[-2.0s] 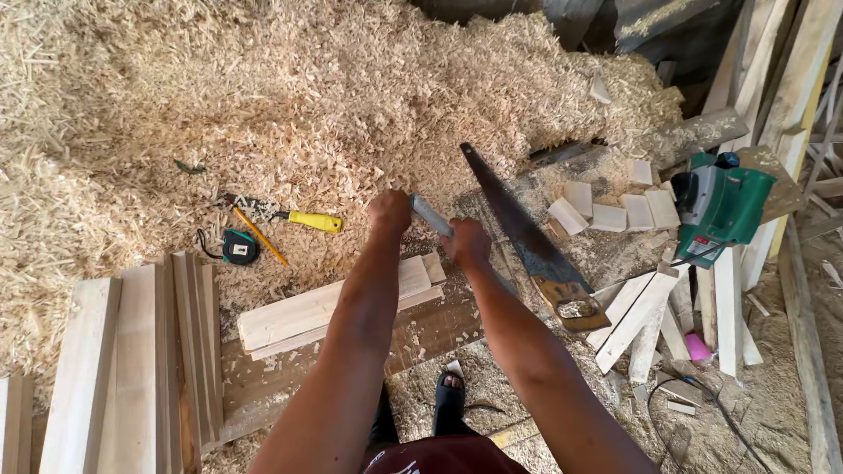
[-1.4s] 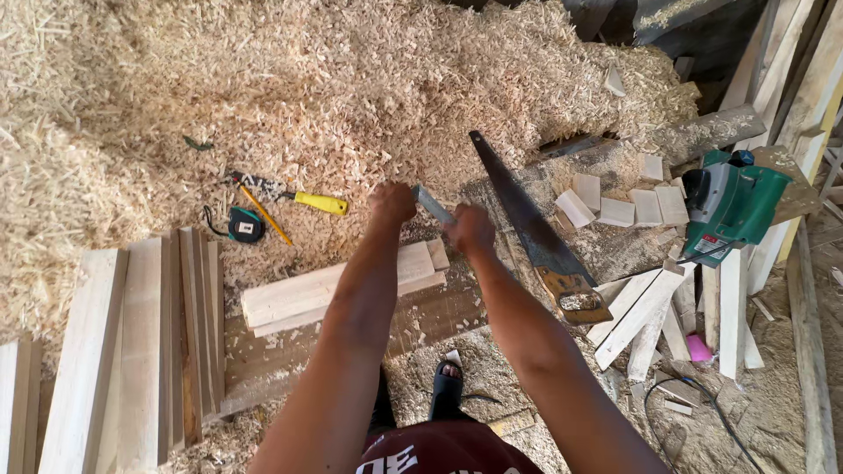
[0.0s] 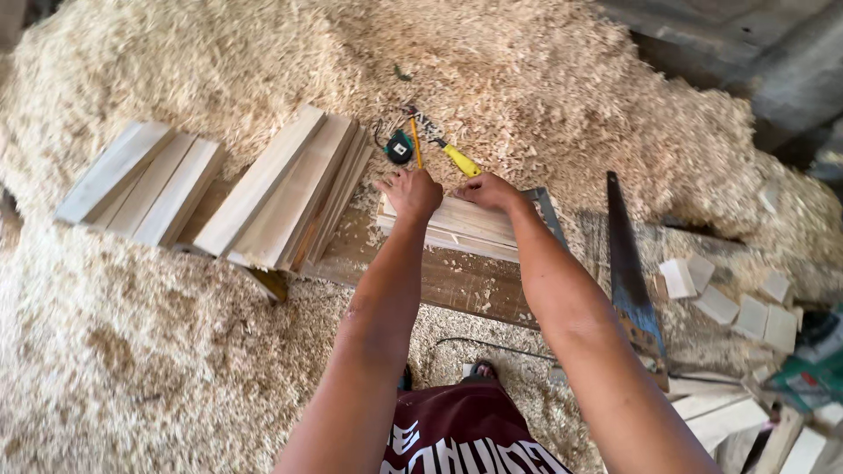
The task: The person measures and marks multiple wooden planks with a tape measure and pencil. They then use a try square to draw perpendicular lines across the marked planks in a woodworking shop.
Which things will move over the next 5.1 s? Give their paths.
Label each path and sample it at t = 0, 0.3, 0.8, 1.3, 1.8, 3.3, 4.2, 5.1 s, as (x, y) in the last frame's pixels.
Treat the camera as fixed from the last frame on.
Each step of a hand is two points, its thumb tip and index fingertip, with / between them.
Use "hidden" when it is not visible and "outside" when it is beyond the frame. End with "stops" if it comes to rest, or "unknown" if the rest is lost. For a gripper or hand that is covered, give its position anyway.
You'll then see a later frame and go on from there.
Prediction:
stack of short wooden planks: (457, 224) (451, 226) (433, 226) (435, 228) (437, 228) (448, 242) (476, 235) (475, 232)
left hand: (436, 185)/(420, 179) (419, 181)/(373, 165) (411, 199)/(374, 239) (417, 210)/(378, 245) (412, 209)/(390, 229) (472, 210)/(465, 225) (512, 234)/(507, 244) (514, 233)/(512, 239)
right hand: (438, 192)/(449, 197) (419, 206)/(426, 207) (413, 213)/(412, 223) (421, 205)/(415, 222) (425, 212)/(430, 222) (480, 228)/(455, 236) (497, 251)/(478, 255) (499, 252)/(491, 257)

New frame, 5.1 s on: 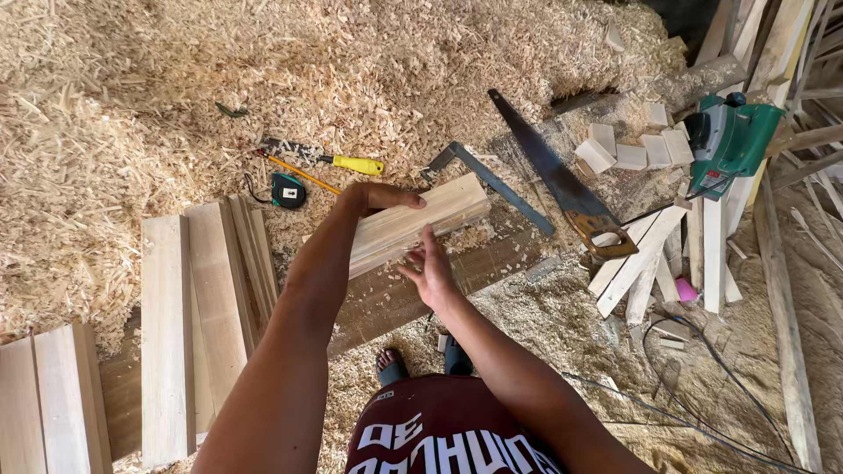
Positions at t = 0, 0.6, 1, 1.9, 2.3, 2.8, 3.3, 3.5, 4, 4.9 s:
metal try square: (494, 180) (494, 180) (494, 180) (494, 180) (502, 165) (504, 170) (497, 185) (484, 203) (488, 227) (489, 232)
yellow pencil: (302, 174) (290, 168) (297, 174) (506, 113) (509, 162) (508, 165) (507, 165) (490, 182) (515, 163) (522, 192)
left hand: (431, 205)/(429, 205) (347, 189)/(330, 171) (336, 180)/(334, 177) (468, 118)/(458, 120) (429, 187)/(425, 171) (433, 166)/(425, 142) (413, 152)/(408, 142) (416, 168)/(396, 159) (431, 192)/(401, 172) (431, 195)/(399, 163)
right hand: (428, 228)/(422, 233) (450, 152)/(457, 151) (406, 164)/(409, 165) (482, 137)/(485, 132) (476, 195)/(485, 177) (473, 203)/(484, 189) (459, 200)/(467, 188) (449, 213)/(457, 199) (466, 178)/(462, 161) (464, 183)/(462, 180)

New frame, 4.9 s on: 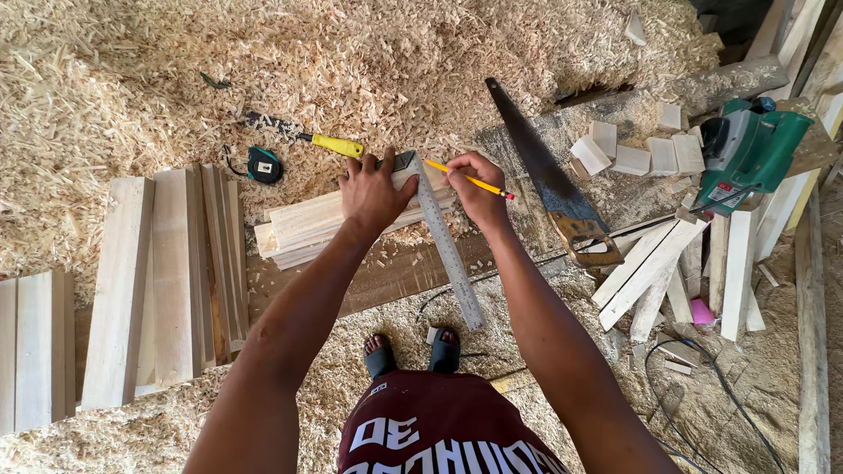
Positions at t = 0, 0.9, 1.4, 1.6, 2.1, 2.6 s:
yellow pencil: (470, 180) (465, 190) (470, 214) (462, 195) (482, 182) (474, 204)
right hand: (452, 172)/(450, 169) (442, 182)/(439, 178) (451, 203)/(450, 198) (444, 185)/(441, 184) (456, 170)/(454, 176) (457, 193)/(454, 197)

